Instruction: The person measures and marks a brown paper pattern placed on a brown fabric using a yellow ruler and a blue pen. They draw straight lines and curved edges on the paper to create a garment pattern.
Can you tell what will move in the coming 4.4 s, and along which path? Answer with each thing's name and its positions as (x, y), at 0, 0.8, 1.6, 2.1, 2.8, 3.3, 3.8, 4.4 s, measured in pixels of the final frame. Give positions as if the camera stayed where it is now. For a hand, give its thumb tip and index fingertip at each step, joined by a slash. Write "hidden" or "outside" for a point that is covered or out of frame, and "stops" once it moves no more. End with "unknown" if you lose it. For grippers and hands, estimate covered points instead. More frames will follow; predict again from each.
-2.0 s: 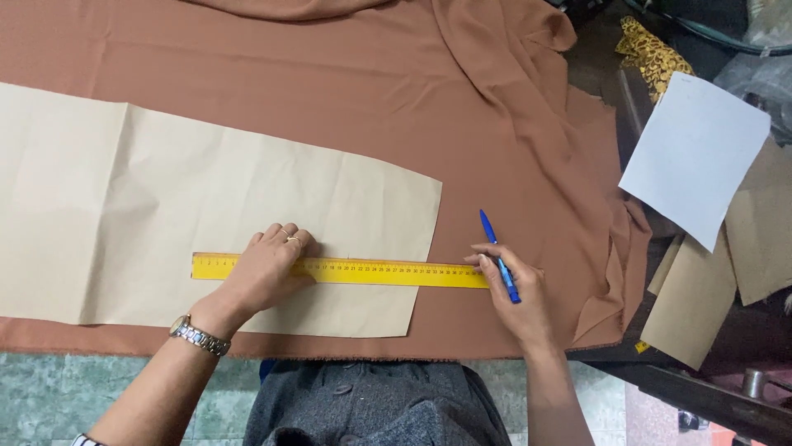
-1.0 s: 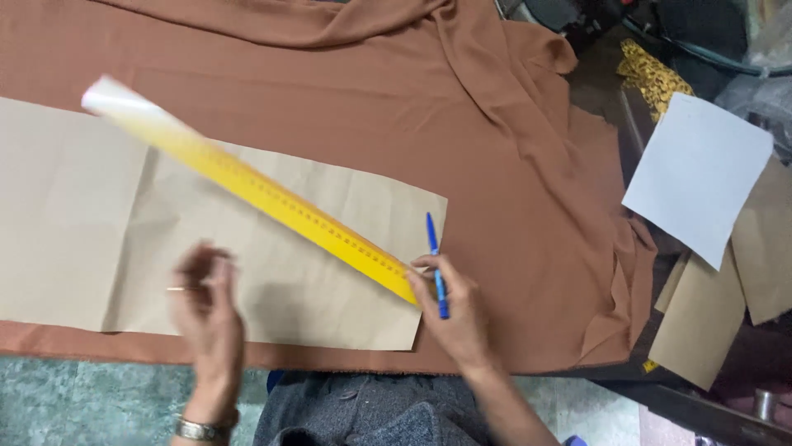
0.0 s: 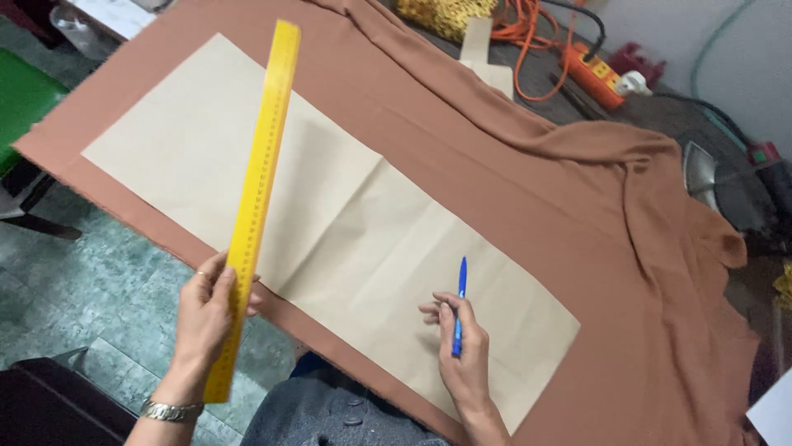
yellow ruler: (252, 208) (130, 210) (82, 190) (79, 121) (92, 123) (95, 132) (106, 144) (107, 136)
blue pen: (460, 307) (363, 191) (360, 198) stops
left hand: (233, 271)/(237, 250) (84, 263)/(99, 254) (46, 231)/(61, 228) (37, 140)/(53, 141) (44, 153)/(57, 151) (45, 163)/(59, 165) (64, 168)/(76, 168) (65, 160)/(76, 159)
right hand: (444, 308)/(433, 299) (333, 205)/(356, 175) (336, 212)/(354, 190) (335, 216)/(352, 192) (323, 210)/(343, 191) (328, 215)/(348, 195) stops

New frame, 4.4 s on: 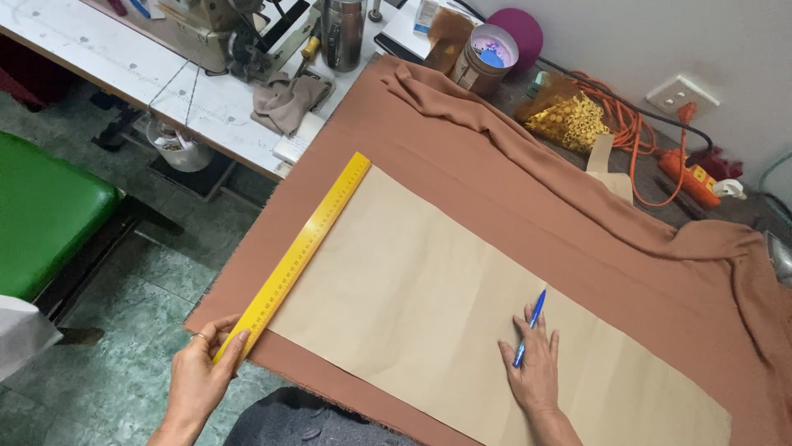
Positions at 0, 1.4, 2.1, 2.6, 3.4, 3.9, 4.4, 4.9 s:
yellow ruler: (272, 292) (261, 302) (256, 314) (259, 316) (277, 284) stops
left hand: (243, 334)/(241, 323) (243, 332)/(236, 317) (246, 332)/(238, 315) (249, 334)/(242, 319) (287, 310)/(292, 285) (302, 296)/(307, 266) (306, 290)/(311, 266) (306, 291)/(311, 266)

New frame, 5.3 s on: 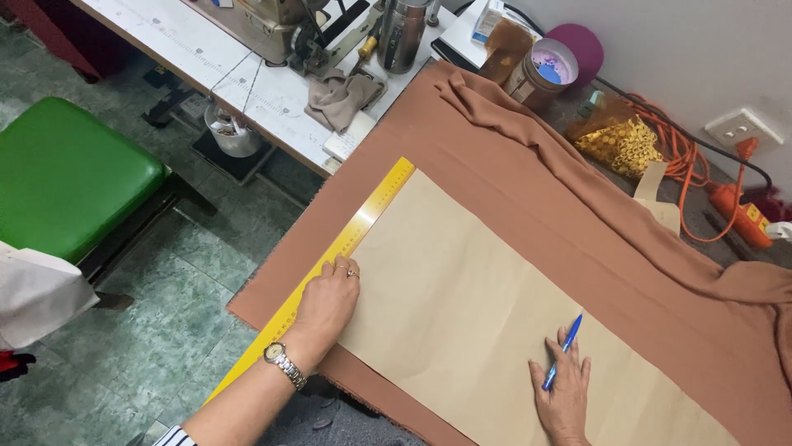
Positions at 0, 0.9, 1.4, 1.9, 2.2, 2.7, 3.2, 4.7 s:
yellow ruler: (316, 270) (316, 270) (316, 270) (316, 272) (319, 264) (325, 258) (323, 261) (307, 288)
blue pen: (563, 351) (563, 353) (564, 353) (573, 330) (466, 265) (436, 256) stops
left hand: (340, 285)/(347, 262) (339, 284)/(346, 264) (338, 285)/(346, 264) (335, 286)/(343, 265) (337, 283)/(343, 266) (334, 286)/(343, 268) (332, 287)/(343, 268) (228, 345)/(234, 352)
right hand: (533, 365)/(546, 342) (534, 366)/(547, 342) (534, 365)/(547, 343) (535, 338)/(556, 317) (438, 281)/(456, 255) (405, 270)/(424, 245) (402, 268)/(422, 248) (405, 269)/(419, 250)

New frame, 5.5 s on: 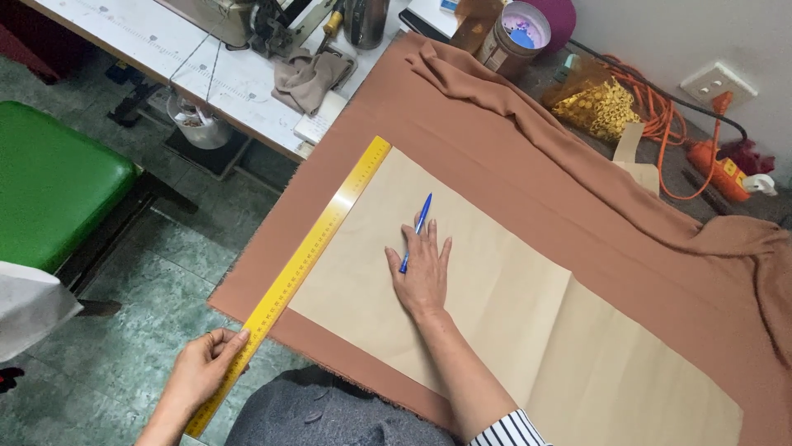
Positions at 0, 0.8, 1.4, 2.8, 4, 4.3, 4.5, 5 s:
yellow ruler: (290, 278) (292, 278) (293, 277) (298, 278) (275, 263) stops
left hand: (245, 333)/(247, 355) (249, 328)/(251, 347) (255, 329)/(253, 349) (254, 330)/(251, 348) (232, 315)/(224, 341) (252, 303)/(247, 303) (299, 300)/(290, 288) (318, 289)/(304, 270)

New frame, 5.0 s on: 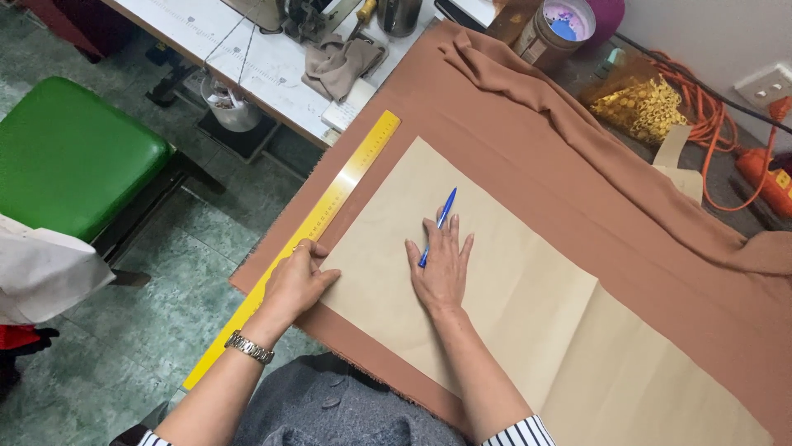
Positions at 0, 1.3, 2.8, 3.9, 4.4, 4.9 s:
blue pen: (438, 227) (557, 250) hidden hidden hidden hidden
brown paper pattern: (541, 351) (567, 368) outside outside outside outside
left hand: (336, 277)/(324, 257) (386, 297)/(386, 290) outside outside outside outside
right hand: (407, 241)/(424, 224) (524, 257)/(537, 238) unknown

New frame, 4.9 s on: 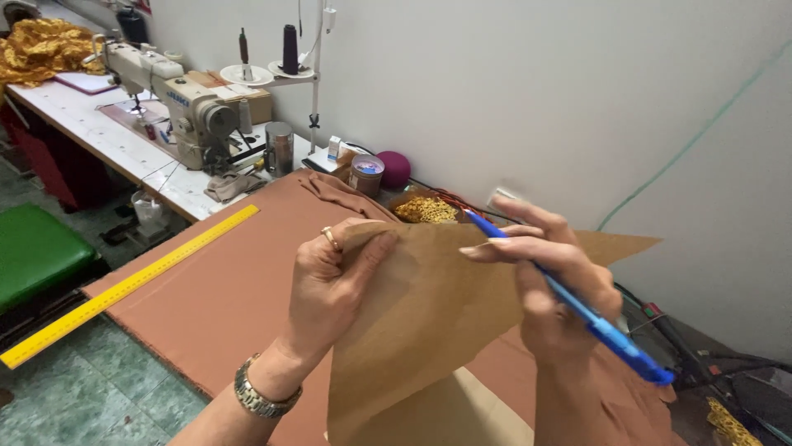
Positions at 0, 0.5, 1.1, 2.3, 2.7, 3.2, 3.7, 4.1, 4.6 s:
blue pen: (567, 297) (567, 297) (542, 288) (551, 312) (552, 313) (624, 280) (608, 264) (589, 264) (558, 283)
brown paper pattern: (423, 344) (427, 346) (418, 344) (419, 346) (421, 349) (413, 343) (417, 339) (421, 336) (421, 328)
left hand: (390, 240)/(398, 236) (378, 232)/(386, 232) (404, 210)/(400, 232) (434, 234)/(440, 242) (432, 236)/(444, 244) (422, 240)/(432, 250) (407, 222)/(409, 233) (445, 230)/(433, 236) (446, 223)/(446, 245)
right hand: (515, 252)/(496, 249) (521, 265)/(492, 264) (494, 256)/(464, 260) (504, 268)/(477, 270) (510, 273)/(478, 271) (567, 266)/(534, 265) (556, 256)/(524, 264) (532, 249)/(505, 259) (514, 248)/(482, 250)

